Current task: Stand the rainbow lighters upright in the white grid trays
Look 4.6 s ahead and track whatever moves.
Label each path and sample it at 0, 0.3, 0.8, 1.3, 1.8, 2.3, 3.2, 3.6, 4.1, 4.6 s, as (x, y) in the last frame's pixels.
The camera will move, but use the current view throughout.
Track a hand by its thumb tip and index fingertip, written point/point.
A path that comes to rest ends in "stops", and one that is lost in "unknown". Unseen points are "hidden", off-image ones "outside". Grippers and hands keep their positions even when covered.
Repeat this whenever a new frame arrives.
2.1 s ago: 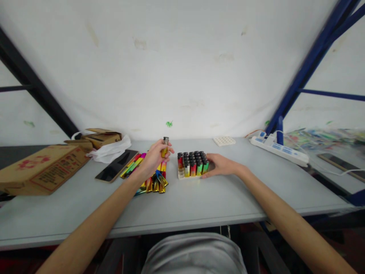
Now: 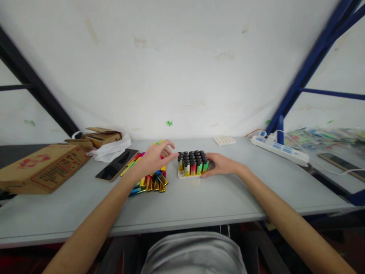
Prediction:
green and gold lighter: (133, 165) (133, 165) (132, 166) (151, 146) (164, 140) (165, 148) (169, 152) (178, 161) (181, 165) (180, 166)
left hand: (176, 156)/(174, 152) (144, 153)/(141, 156) (143, 162)/(144, 160) (153, 142)/(149, 142) (167, 145)/(167, 140) (170, 144)/(171, 148) (172, 145)/(173, 151) (182, 164)/(182, 162) (183, 170)/(179, 163) (157, 175)/(159, 168)

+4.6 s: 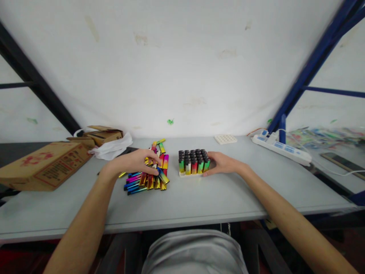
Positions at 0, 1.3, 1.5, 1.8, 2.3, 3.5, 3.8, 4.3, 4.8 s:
white grid tray: (193, 172) (193, 172) (193, 172) (193, 172) (193, 172) (193, 172) (193, 172) (202, 146) (202, 143)
white grid tray: (225, 139) (225, 139) (225, 139) (225, 139) (225, 139) (225, 139) (225, 139) (225, 139) (223, 146)
blue and gold lighter: (163, 176) (168, 149) (169, 152) (166, 152) (171, 153) (180, 165) (182, 166) (193, 140) (195, 139)
left hand: (158, 173)/(161, 166) (175, 142)/(173, 152) (176, 145)/(169, 157) (177, 148)/(166, 157) (182, 152)/(174, 159) (181, 169)/(181, 166) (184, 169)/(185, 154) (180, 162)/(181, 157) (162, 149)/(160, 151)
right hand: (204, 178)/(201, 163) (204, 178)/(201, 164) (204, 178)/(201, 163) (204, 178)/(201, 163) (204, 178)/(200, 163) (204, 178)/(200, 162) (204, 176)/(202, 163) (207, 149)/(212, 144) (220, 156)/(220, 150)

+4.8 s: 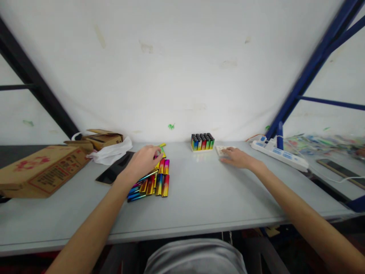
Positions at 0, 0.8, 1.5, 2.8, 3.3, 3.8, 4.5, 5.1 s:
white grid tray: (225, 151) (197, 163) (194, 168) stops
green and gold lighter: (161, 145) (161, 145) (176, 149) (186, 162) (202, 158) stops
red and gold lighter: (165, 186) (165, 186) (165, 186) (165, 186) (165, 186) (165, 186) (166, 186) (182, 157)
left hand: (162, 154)/(161, 155) (162, 148)/(159, 148) (178, 148)/(179, 147) (190, 154)/(190, 160) (204, 157)/(204, 155) (202, 157)/(204, 154) (170, 179)/(161, 182) (188, 157)/(185, 157)
right hand: (220, 161)/(219, 155) (202, 174)/(198, 162) (200, 176)/(196, 156) (200, 180)/(197, 153) (201, 179)/(198, 153) (200, 179)/(198, 150) (201, 179)/(198, 155) (200, 179)/(198, 154)

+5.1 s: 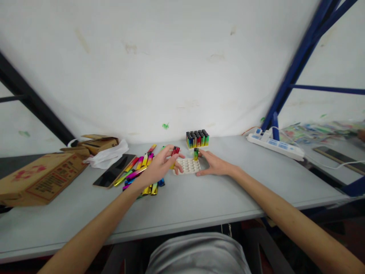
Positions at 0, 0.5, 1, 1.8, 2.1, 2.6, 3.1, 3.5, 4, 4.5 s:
red and gold lighter: (174, 156) (171, 162) (173, 162) (194, 155) stops
blue and gold lighter: (159, 183) (159, 183) (159, 183) (159, 183) (159, 183) (159, 183) (173, 157) (172, 160) (172, 162) (189, 158)
left hand: (181, 156)/(179, 155) (173, 153)/(172, 166) (175, 152)/(177, 160) (201, 158)/(202, 155) (199, 157)/(200, 154) (182, 176)/(180, 173) (180, 160)/(180, 157) (176, 151)/(175, 163) (175, 151)/(179, 162) (193, 158)/(194, 155)

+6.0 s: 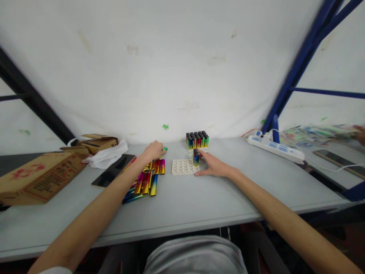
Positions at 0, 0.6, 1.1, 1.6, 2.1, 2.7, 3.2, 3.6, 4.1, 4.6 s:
green and gold lighter: (163, 151) (170, 149) (172, 158) (174, 159) (189, 161) (194, 163) stops
red and gold lighter: (151, 150) (151, 150) (151, 150) (151, 150) (151, 150) (151, 150) (162, 153) (163, 146) (172, 157) (172, 159)
left hand: (170, 150)/(163, 152) (177, 145)/(176, 146) (175, 148)/(175, 161) (177, 150)/(180, 160) (192, 164)/(195, 160) (195, 164)/(196, 158) (165, 153)/(160, 156) (168, 142)/(163, 143) (175, 148)/(178, 156) (175, 148)/(176, 162)

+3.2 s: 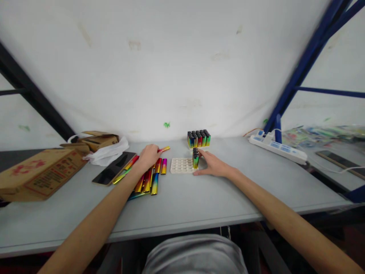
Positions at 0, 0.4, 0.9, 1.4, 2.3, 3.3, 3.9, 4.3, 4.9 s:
red and gold lighter: (163, 151) (165, 144) (173, 155) (174, 157) (182, 157) (192, 163) stops
silver and gold lighter: hidden hidden (150, 159) (150, 159) (150, 159) (150, 159) (150, 157) (150, 157) (159, 146)
left hand: (166, 151)/(161, 154) (169, 140)/(165, 141) (177, 146)/(180, 155) (177, 146)/(178, 160) (187, 155)/(186, 158) (195, 169)/(191, 163) (158, 154)/(157, 153) (160, 157)/(157, 157) (169, 145)/(164, 145)

